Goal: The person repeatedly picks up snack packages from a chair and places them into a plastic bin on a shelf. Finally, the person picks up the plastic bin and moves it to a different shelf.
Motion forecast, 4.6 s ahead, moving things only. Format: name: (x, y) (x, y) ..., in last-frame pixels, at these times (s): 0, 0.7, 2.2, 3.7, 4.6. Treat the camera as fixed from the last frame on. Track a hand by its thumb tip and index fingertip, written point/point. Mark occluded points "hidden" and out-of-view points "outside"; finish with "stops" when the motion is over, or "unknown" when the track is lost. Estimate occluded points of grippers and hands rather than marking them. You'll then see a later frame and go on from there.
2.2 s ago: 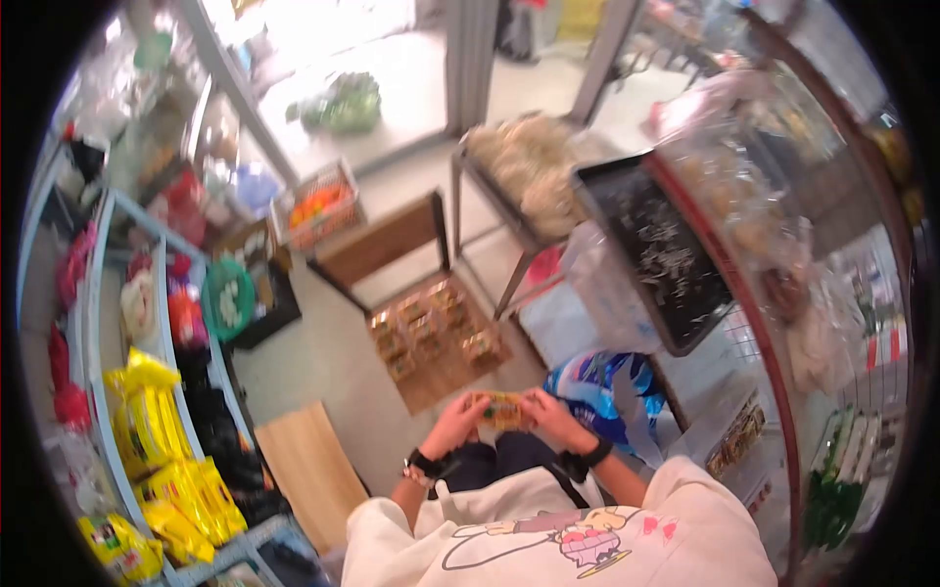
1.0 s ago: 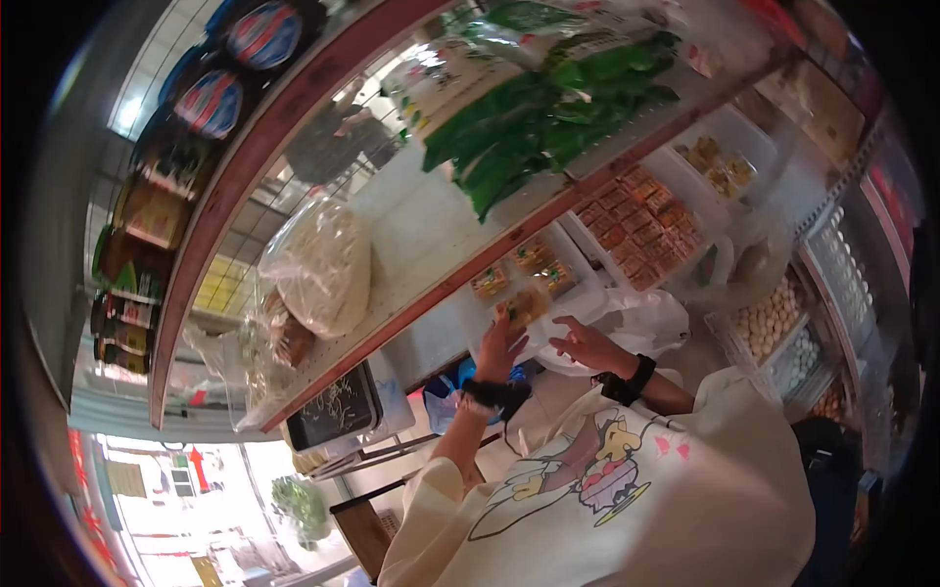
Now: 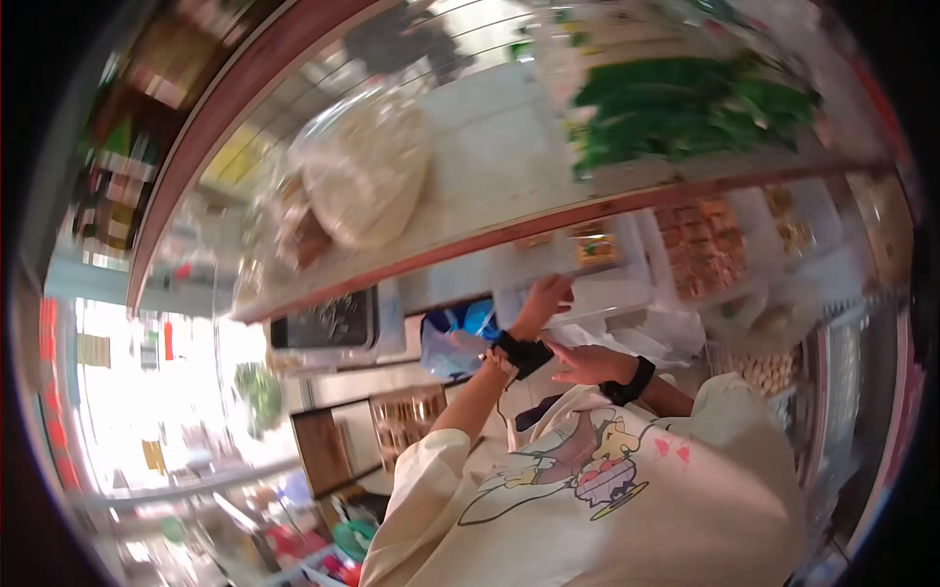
left hand: (567, 281)/(567, 293) (482, 508)/(490, 505) (412, 455)/(415, 455) (435, 476)/(440, 478) (404, 483)/(410, 478)
right hand: (558, 381)/(546, 341) (466, 455)/(465, 440) (411, 436)/(413, 425) (418, 446)/(422, 445) (389, 453)/(398, 451)

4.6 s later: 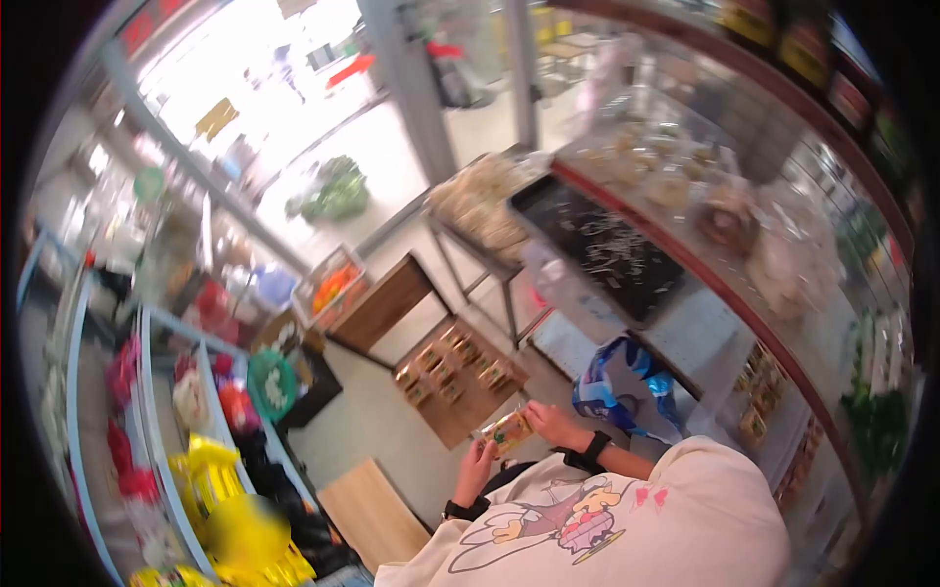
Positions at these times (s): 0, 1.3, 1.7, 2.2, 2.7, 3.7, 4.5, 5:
yellow snack package: (507, 429) (733, 395) (728, 397) stops
left hand: (491, 444)/(492, 442) (727, 388)/(725, 392) (733, 386)/(723, 402) (644, 380)/(643, 370) (492, 478)/(498, 479) (469, 527)/(474, 524) (447, 404)/(449, 404) (447, 397)/(450, 402)
right hand: (526, 413)/(529, 416) (745, 419)/(741, 421) (737, 415)/(734, 418) (730, 439)/(720, 432) (637, 490)/(635, 472) (492, 452)/(493, 439) (451, 382)/(454, 377) (463, 390)/(470, 378)

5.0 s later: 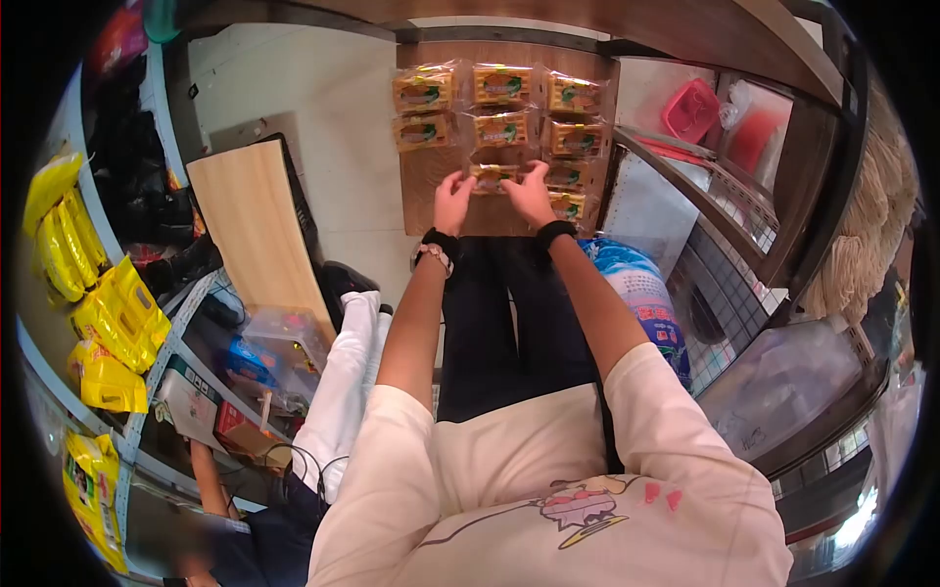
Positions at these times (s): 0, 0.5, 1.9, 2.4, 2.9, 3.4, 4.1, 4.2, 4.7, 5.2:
yellow snack package: (492, 179) (460, 310) (600, 545) (617, 528) (635, 518) (640, 474) stops
left hand: (472, 176)/(466, 176) (443, 320)/(448, 321) (595, 548)/(598, 536) (622, 538)/(619, 529) (641, 520)/(636, 515) (648, 485)/(644, 469) (570, 427)/(573, 415) (474, 355)/(471, 346) (409, 347)/(413, 338) (373, 365)/(383, 362)
right hand: (504, 183)/(528, 166) (469, 293)/(485, 264) (599, 550)/(615, 543) (610, 546)/(613, 543) (629, 522)/(633, 516) (638, 477)/(636, 473) (621, 541)/(622, 536) (613, 550)/(615, 544) outside/(554, 576) (517, 522)/(527, 499)

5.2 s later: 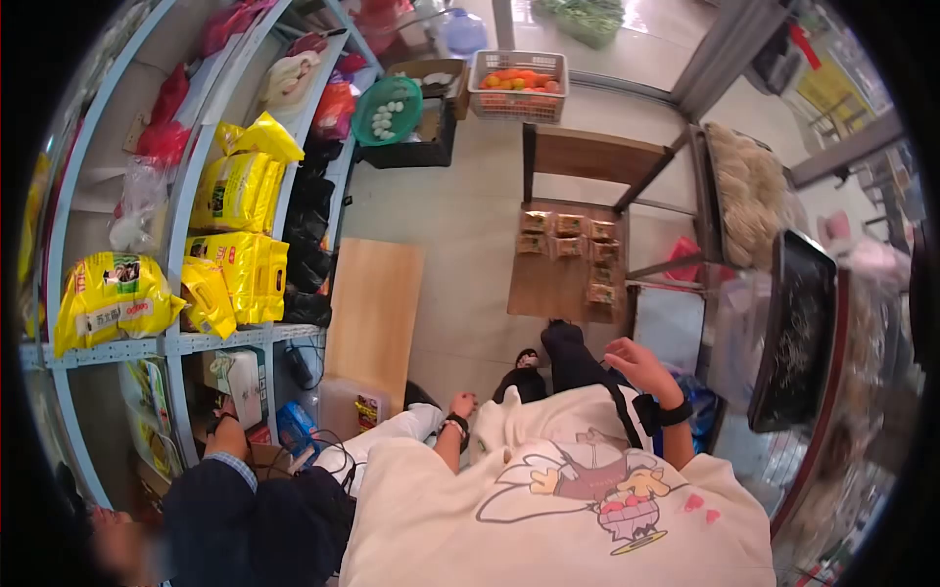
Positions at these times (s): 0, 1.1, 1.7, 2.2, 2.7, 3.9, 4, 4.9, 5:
yellow snack package: (567, 248) (567, 249) (576, 270) (588, 296) (627, 388) (692, 554) (699, 552) (660, 540) (660, 540)
left hand: (466, 389)/(473, 391) (559, 253)/(550, 260) (560, 270)/(560, 274) (563, 300)/(564, 304) (502, 361)/(498, 352) (707, 560)/(714, 548) (712, 564)/(718, 548) (676, 534)/(668, 527) (675, 538)/(669, 528)
right hand: (608, 360)/(611, 351) (581, 245)/(584, 249) (593, 270)/(593, 274) (617, 298)/(615, 299) (642, 405)/(642, 403) (680, 581)/(678, 578) (685, 577)/(682, 572) outside outside

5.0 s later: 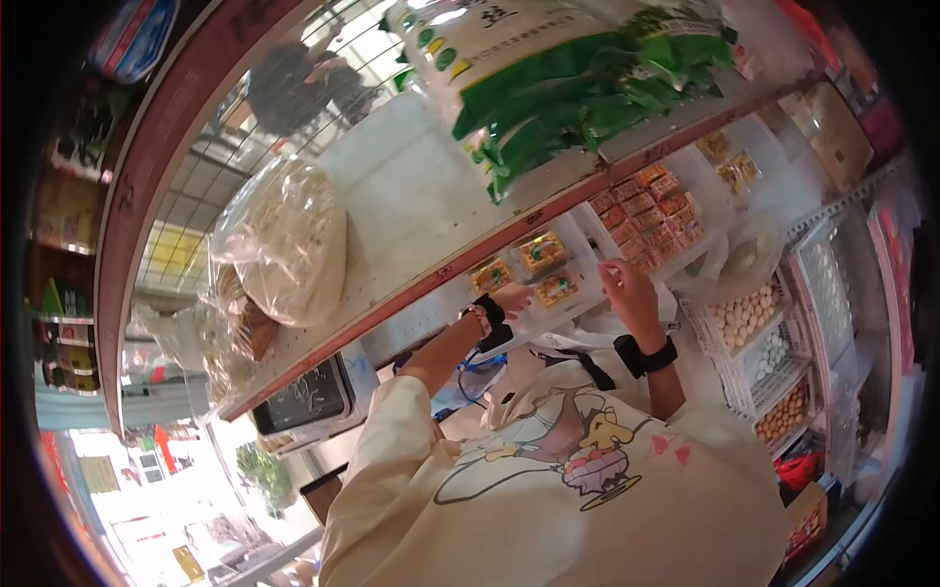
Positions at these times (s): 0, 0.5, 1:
left hand: (534, 288)/(534, 294) (402, 392)/(400, 376) outside
right hand: (602, 270)/(603, 268) (470, 337)/(467, 330) (432, 524)/(425, 518)

